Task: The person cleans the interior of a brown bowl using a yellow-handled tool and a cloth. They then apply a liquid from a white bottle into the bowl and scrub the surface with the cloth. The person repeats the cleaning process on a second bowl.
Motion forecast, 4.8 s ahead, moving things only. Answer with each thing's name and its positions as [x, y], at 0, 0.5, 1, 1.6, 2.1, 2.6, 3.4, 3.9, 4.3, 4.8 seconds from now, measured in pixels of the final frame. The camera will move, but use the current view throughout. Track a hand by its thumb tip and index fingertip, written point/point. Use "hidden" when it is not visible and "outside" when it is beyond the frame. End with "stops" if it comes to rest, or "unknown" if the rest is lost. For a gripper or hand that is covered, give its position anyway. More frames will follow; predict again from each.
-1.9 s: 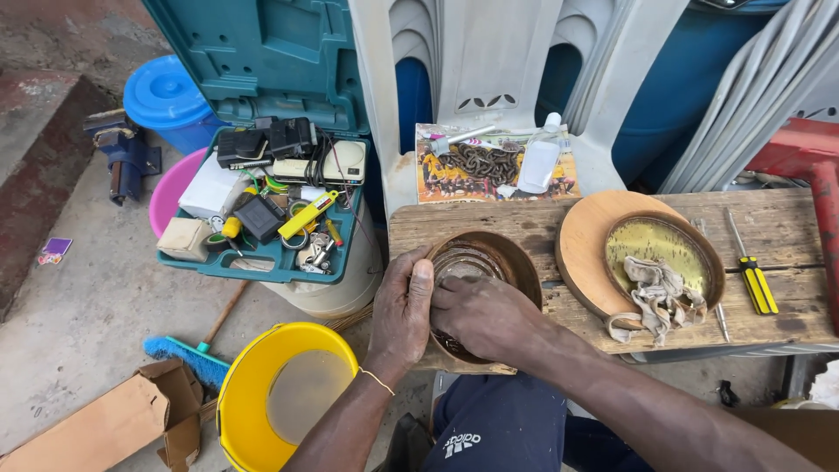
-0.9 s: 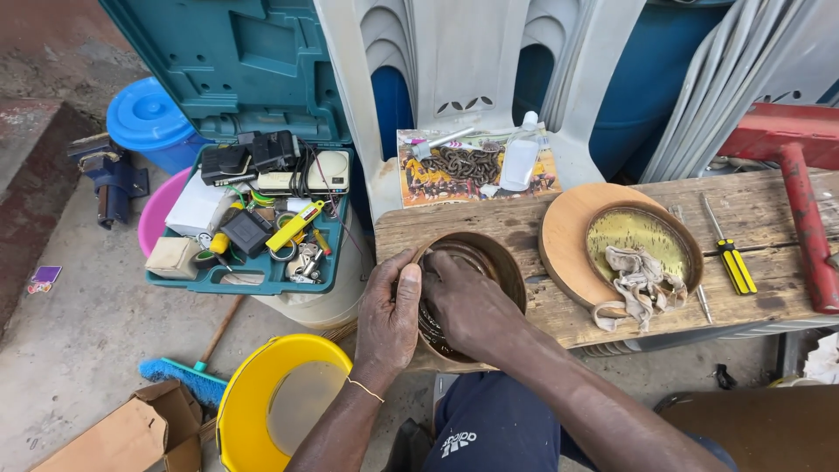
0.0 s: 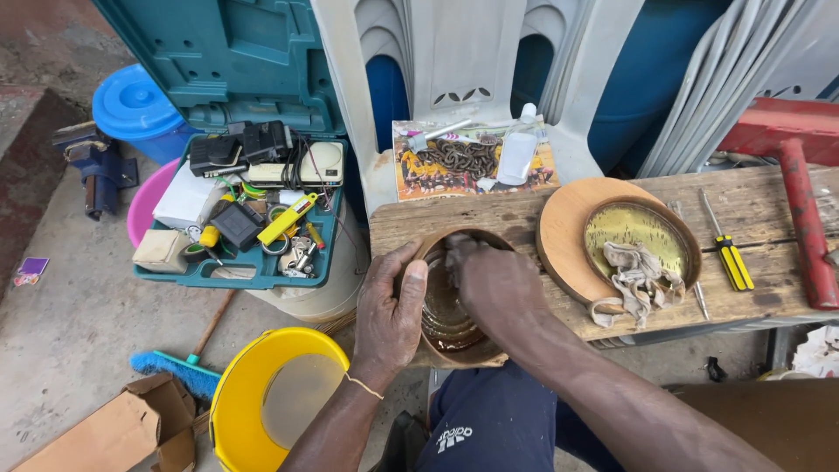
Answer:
rusty brown metal bowl: [464, 294] [471, 292] [479, 304] [501, 310] [488, 276] [508, 278] [519, 282] [504, 279] [502, 282] [516, 270]
left hand: [418, 264]/[420, 238] [428, 266]/[426, 238] [450, 289]/[448, 248] [476, 322]/[471, 270] [467, 323]/[457, 265] [479, 319]/[476, 267] [490, 321]/[474, 251] [478, 330]/[448, 243] [541, 292]/[510, 226] [540, 265]/[500, 196]
right hand: [468, 267]/[473, 275] [486, 279]/[494, 287] [499, 293]/[504, 288] [495, 344]/[500, 352] [459, 313]/[460, 329] [460, 311]/[450, 300] [483, 317]/[485, 323] [445, 316]/[442, 316] [465, 301]/[463, 305] [466, 316]/[462, 323]

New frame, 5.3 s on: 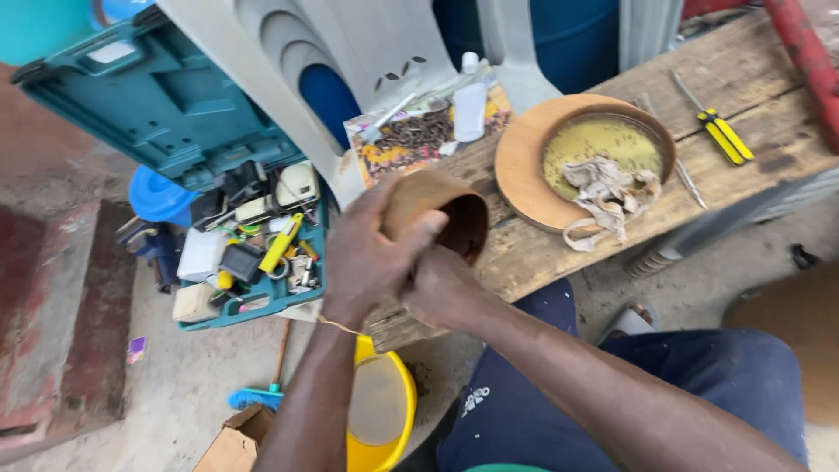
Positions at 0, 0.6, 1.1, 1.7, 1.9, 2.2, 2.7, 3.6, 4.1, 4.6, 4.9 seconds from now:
rusty brown metal bowl: [433, 226] [429, 237] [440, 246] [433, 227] [435, 233] [435, 247] [423, 238] [458, 242] [443, 225] [436, 246] [424, 249]
left hand: [434, 208]/[398, 159] [439, 252]/[384, 190] [454, 256]/[400, 191] [447, 256]/[391, 188] [449, 263]/[394, 191] [448, 262]/[391, 190] [414, 258]/[366, 203] [487, 203]/[477, 167] [447, 235]/[441, 187] [434, 254]/[425, 205] [429, 272]/[418, 221]
right hand: [403, 271]/[416, 287] [437, 283]/[437, 279] [424, 299]/[417, 307] [470, 285]/[465, 286] [412, 309]/[412, 318] [426, 294]/[432, 301] [471, 251]/[466, 244] [466, 232]/[466, 227] [423, 251]/[431, 230] [402, 279]/[408, 279] [450, 278]/[451, 282]

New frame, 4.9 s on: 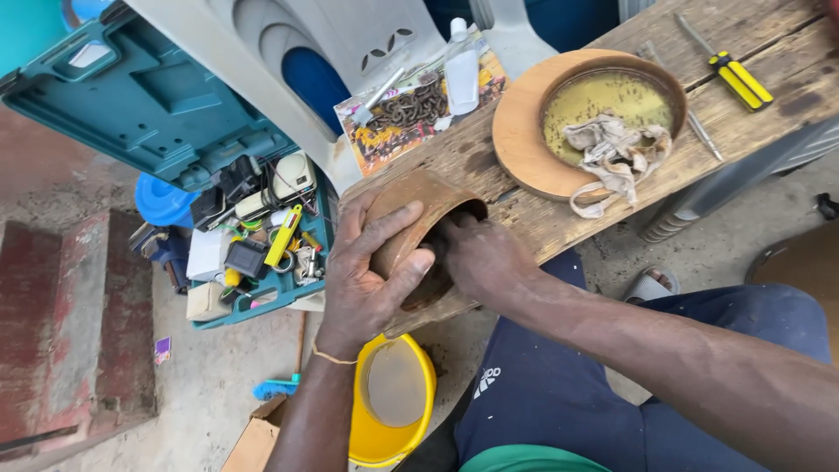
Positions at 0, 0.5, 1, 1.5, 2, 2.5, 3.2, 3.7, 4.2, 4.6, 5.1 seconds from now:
rusty brown metal bowl: [422, 232] [432, 231] [429, 242] [426, 249] [414, 319] [442, 231] [438, 225] [436, 234] [440, 237] [434, 240] [413, 235]
small stained cloth wad: hidden hidden hidden [473, 261] hidden hidden hidden hidden hidden hidden [389, 253]
left hand: [429, 256]/[414, 204] [438, 264]/[422, 218] [435, 272]/[415, 224] [390, 266]/[355, 202] [503, 281]/[474, 190] [463, 194]/[467, 158] [442, 211]/[438, 178] [453, 227]/[449, 197] [454, 233]/[449, 197] [434, 235]/[426, 201] [342, 221]/[370, 192]
right hand: [456, 261]/[458, 265] [430, 304]/[433, 308] [426, 297]/[430, 296] [478, 251]/[459, 248] [447, 296]/[447, 286] [465, 233]/[473, 243] [414, 258]/[422, 267] [438, 278]/[437, 291] [453, 288]/[451, 294] [416, 289]/[415, 308] [376, 251]/[383, 268]

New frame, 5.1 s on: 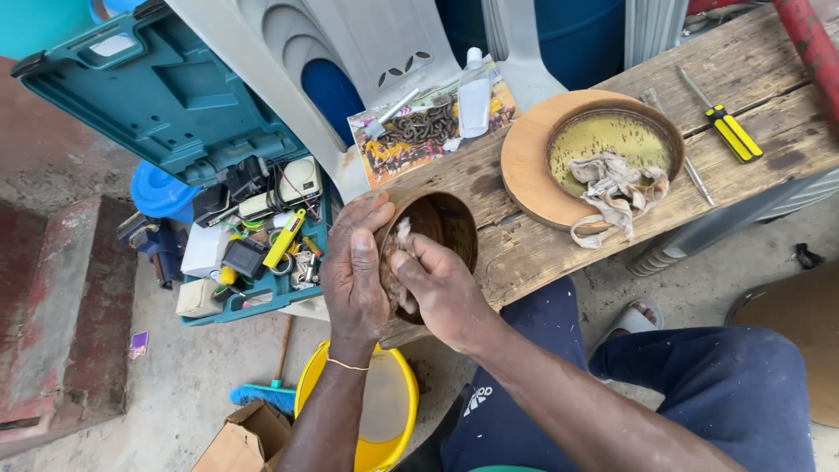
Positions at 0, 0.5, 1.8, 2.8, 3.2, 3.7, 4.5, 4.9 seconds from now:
rusty brown metal bowl: [426, 252] [443, 264] [463, 274] [442, 281] [423, 258] stops
small stained cloth wad: [399, 267] [549, 248] [456, 224] [444, 263] [429, 257] stops
clear plastic bottle with white cap: [473, 100] [473, 100] [473, 100] [473, 100] [473, 100] [480, 86] [550, 268] [535, 260]
left hand: [360, 233]/[387, 207] [375, 247]/[385, 221] [406, 246]/[424, 225] [384, 254]/[402, 227] [357, 249]/[377, 228] stops
right hand: [388, 265]/[392, 282] [555, 243]/[536, 226] [457, 244]/[471, 253] [451, 280]/[446, 252] [465, 114]/[485, 96] [476, 117]/[515, 82] [559, 293]/[556, 242] [536, 275]/[544, 231]

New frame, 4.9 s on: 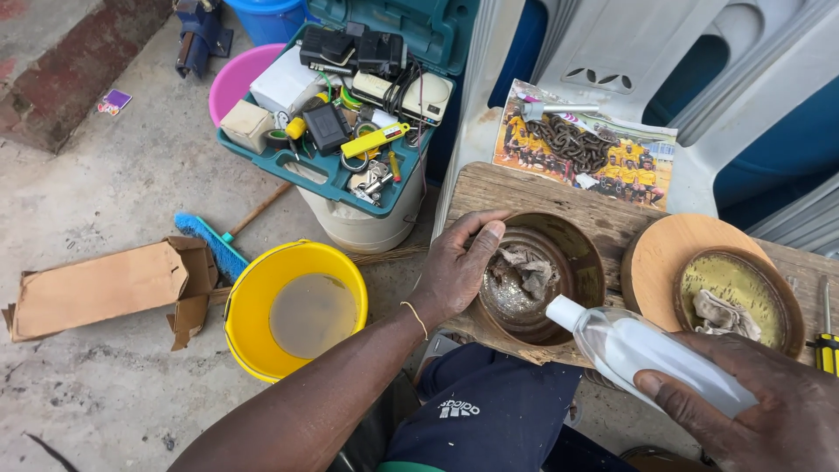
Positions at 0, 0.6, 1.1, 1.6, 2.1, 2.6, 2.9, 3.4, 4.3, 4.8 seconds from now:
rusty brown metal bowl: [537, 278] [538, 280] [537, 280] [540, 279] [550, 285] [550, 289] stops
clear plastic bottle with white cap: [652, 361] [645, 347] [660, 341] [656, 317] [649, 311] [621, 300] [605, 294] [670, 328] [728, 359] [718, 351]
left hand: [497, 228]/[511, 214] [497, 228]/[510, 216] [500, 229]/[511, 213] [527, 259]/[518, 216] [530, 257]/[525, 222] [508, 264]/[537, 241] [500, 266]/[538, 241] [516, 258]/[539, 234] [518, 242]/[536, 221] [522, 241]/[538, 221]
right hand: [648, 376]/[672, 341] [650, 363]/[656, 318] [671, 360]/[686, 315] [683, 307]/[684, 297] [685, 305]/[699, 293] [663, 302]/[674, 294] [646, 293]/[658, 289] [677, 335]/[714, 308] [705, 351]/[805, 359] [730, 357]/[802, 357]

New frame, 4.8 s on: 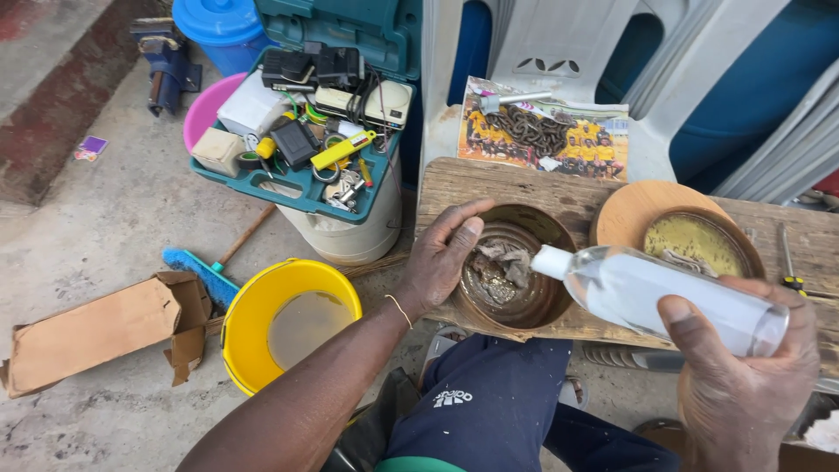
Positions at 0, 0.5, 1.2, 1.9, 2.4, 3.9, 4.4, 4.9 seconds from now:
clear plastic bottle with white cap: [665, 299] [592, 287] [589, 272] [602, 159] [619, 161] stops
left hand: [477, 223]/[493, 203] [483, 235]/[500, 215] [489, 242]/[510, 223] [480, 223]/[484, 201] [478, 223]/[487, 202] [469, 214]/[487, 201] stops
right hand: [674, 302]/[738, 293] [639, 296]/[632, 288] [619, 284]/[631, 281] [652, 134]/[678, 139] [511, 269]/[501, 265] [478, 261]/[472, 265] [509, 250]/[511, 260] [467, 276]/[467, 286]

